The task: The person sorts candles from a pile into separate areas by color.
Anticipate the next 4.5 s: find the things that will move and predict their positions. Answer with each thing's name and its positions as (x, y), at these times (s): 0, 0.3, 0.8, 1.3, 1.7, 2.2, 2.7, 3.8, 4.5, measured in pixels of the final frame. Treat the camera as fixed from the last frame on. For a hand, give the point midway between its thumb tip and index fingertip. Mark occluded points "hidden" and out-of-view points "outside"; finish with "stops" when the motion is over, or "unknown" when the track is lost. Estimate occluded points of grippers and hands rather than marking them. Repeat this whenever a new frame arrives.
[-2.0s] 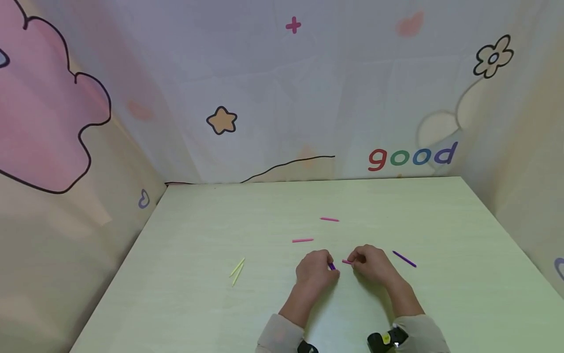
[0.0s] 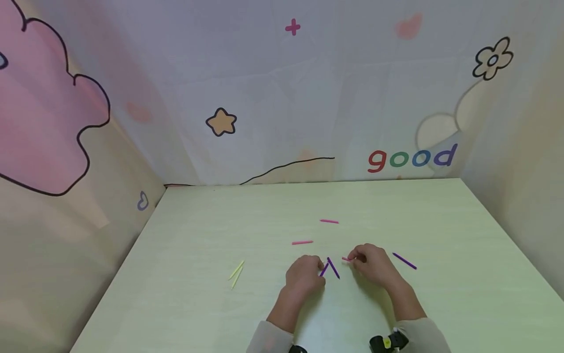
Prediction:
pink candle: (348, 260) (346, 252) (341, 239) (336, 228) (335, 225) (336, 226) stops
left hand: (322, 269) (320, 269) (320, 270) (320, 269) (321, 269) (320, 269) (320, 269) (317, 273) (308, 270)
right hand: (351, 256) (348, 248) (341, 235) (336, 224) (335, 222) (336, 223) (336, 225) (334, 241) (331, 256)

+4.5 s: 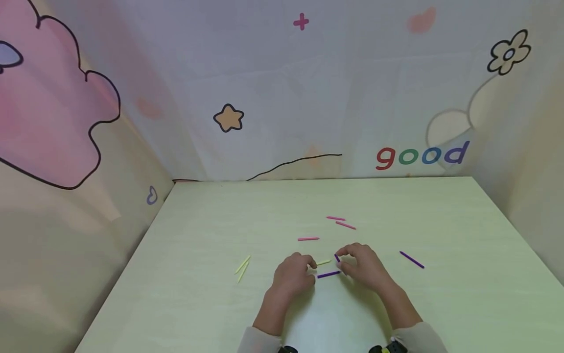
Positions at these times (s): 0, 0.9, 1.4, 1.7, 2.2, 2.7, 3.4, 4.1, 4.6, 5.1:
purple candle: (329, 275) (327, 275) (327, 278) (326, 278) (338, 272) (357, 273) (373, 267) (394, 262) (403, 263) (409, 263)
left hand: (313, 267) (309, 260) (309, 259) (309, 258) (313, 258) (319, 259) stops
right hand: (337, 254) (328, 267) (329, 271) (329, 270) (339, 267) (358, 268) (372, 263) (391, 258) (400, 258) (406, 259)

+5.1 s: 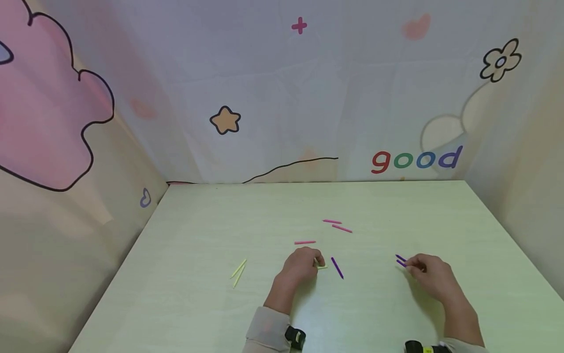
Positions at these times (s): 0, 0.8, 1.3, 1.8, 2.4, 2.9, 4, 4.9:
purple candle: (405, 266) (413, 272) (413, 274) (412, 274) hidden hidden (415, 277) (415, 277)
yellow candle: (319, 267) (319, 269) (320, 268) (312, 268) (300, 270) (288, 271) (258, 272) (247, 276)
left hand: (317, 260) (316, 264) (315, 261) (308, 263) (297, 265) (285, 268) (259, 268) (248, 271)
right hand: (402, 261) (410, 266) (409, 266) (402, 265) (383, 260) (367, 260) (334, 258) (316, 258)

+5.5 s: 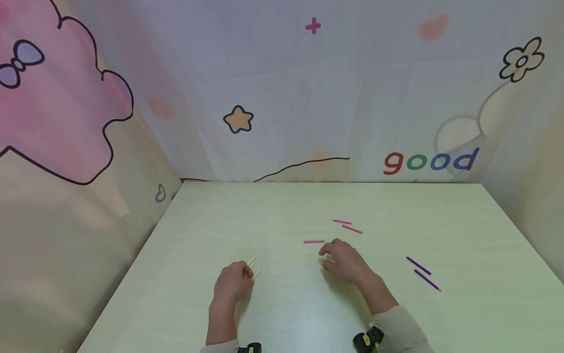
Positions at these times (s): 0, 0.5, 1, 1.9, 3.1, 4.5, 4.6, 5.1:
left hand: (256, 271) (254, 270) (263, 263) (281, 252) (304, 242) (314, 239) stops
right hand: (322, 254) (325, 252) (332, 253) (341, 259) (350, 262) (345, 259) stops

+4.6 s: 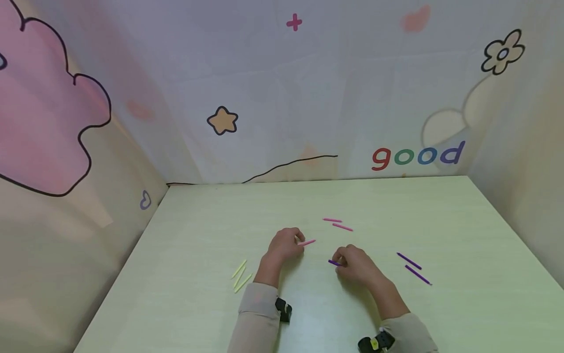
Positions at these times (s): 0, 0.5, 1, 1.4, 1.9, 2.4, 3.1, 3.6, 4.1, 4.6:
purple candle: (338, 264) (336, 263) (343, 263) (366, 266) (390, 267) (403, 274) (406, 276) (403, 275) hidden hidden
pink candle: (307, 243) (306, 244) (306, 243) (306, 243) (307, 244) (306, 243) (306, 243) (312, 241) (319, 239) (321, 232)
left hand: (305, 239) (304, 240) (304, 240) (304, 239) (304, 240) (304, 240) (303, 240) (307, 238) (313, 235) (316, 228)
right hand: (336, 260) (338, 258) (343, 259) (365, 261) (387, 262) (399, 267) (402, 268) (397, 267) (379, 264) (362, 248)

